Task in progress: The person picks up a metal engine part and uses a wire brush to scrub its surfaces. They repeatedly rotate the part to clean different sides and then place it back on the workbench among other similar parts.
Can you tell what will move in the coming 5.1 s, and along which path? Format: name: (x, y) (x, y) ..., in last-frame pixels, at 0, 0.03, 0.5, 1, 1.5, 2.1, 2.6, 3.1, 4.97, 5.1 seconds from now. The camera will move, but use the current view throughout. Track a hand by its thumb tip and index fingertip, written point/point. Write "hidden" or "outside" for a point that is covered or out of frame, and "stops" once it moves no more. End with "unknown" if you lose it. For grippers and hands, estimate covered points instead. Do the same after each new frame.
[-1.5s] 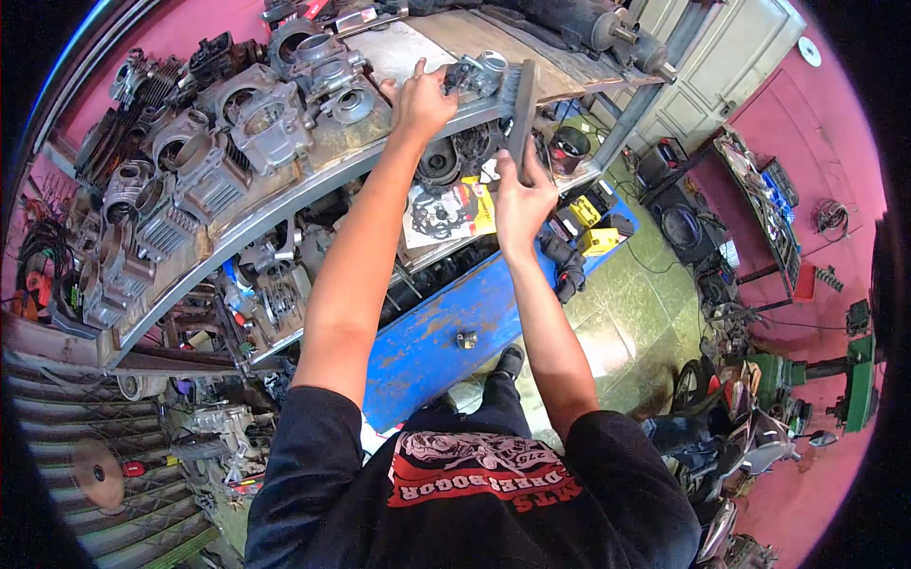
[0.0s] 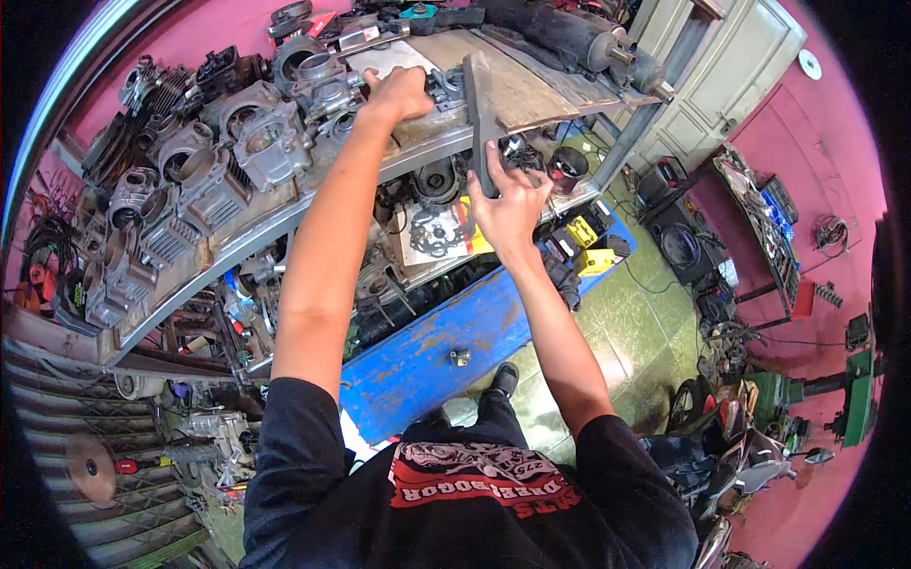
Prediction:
long-handled wire brush: (481, 121) (479, 122) (495, 116) (470, 127) (467, 112) (461, 144) (437, 103) (433, 97) (517, 69) (519, 72)
left hand: (427, 102)/(420, 83) (431, 103)/(421, 85) (448, 108)/(439, 64) (444, 109)/(442, 66) (448, 110)/(444, 64) (439, 110)/(449, 64) (440, 110)/(448, 66) (443, 111)/(449, 67) (448, 110)/(430, 69) (448, 109)/(426, 71)
right hand: (474, 176)/(491, 144) (473, 176)/(490, 144) (487, 172)/(506, 141) (486, 187)/(500, 152) (487, 175)/(501, 141) (481, 210)/(493, 176) (476, 150)/(493, 114) (475, 148)/(490, 116) (517, 111)/(528, 87) (520, 106)/(530, 83)

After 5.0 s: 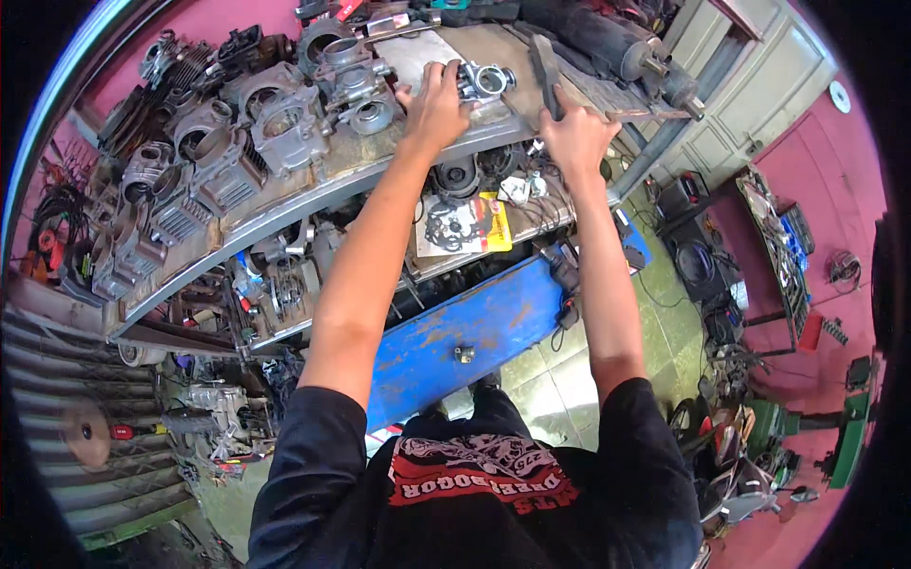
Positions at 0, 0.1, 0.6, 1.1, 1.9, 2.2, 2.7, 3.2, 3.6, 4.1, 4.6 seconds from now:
small silver throttle body: (484, 83) (478, 84) (472, 83) (467, 81) (453, 90) (460, 95) (442, 78) (415, 63) (400, 52) (385, 47) (380, 44)
left hand: (471, 107)/(456, 64) (471, 106)/(452, 65) (473, 104)/(441, 68) (469, 106)/(437, 67) (440, 110)/(436, 67) (451, 117)/(451, 79) (426, 91)/(426, 87) (393, 76)/(390, 68) (378, 58)/(369, 51) (367, 52)/(360, 48) (366, 51)/(357, 48)
right hand: (542, 114)/(554, 90) (545, 109)/(556, 86) (548, 96)/(575, 62) (483, 77)/(491, 47) (473, 101)/(461, 76) (471, 113)/(462, 89) (463, 85)/(442, 73) (426, 71)/(418, 62) (410, 59)/(401, 51) (398, 46)/(402, 45) (393, 39)/(395, 37)

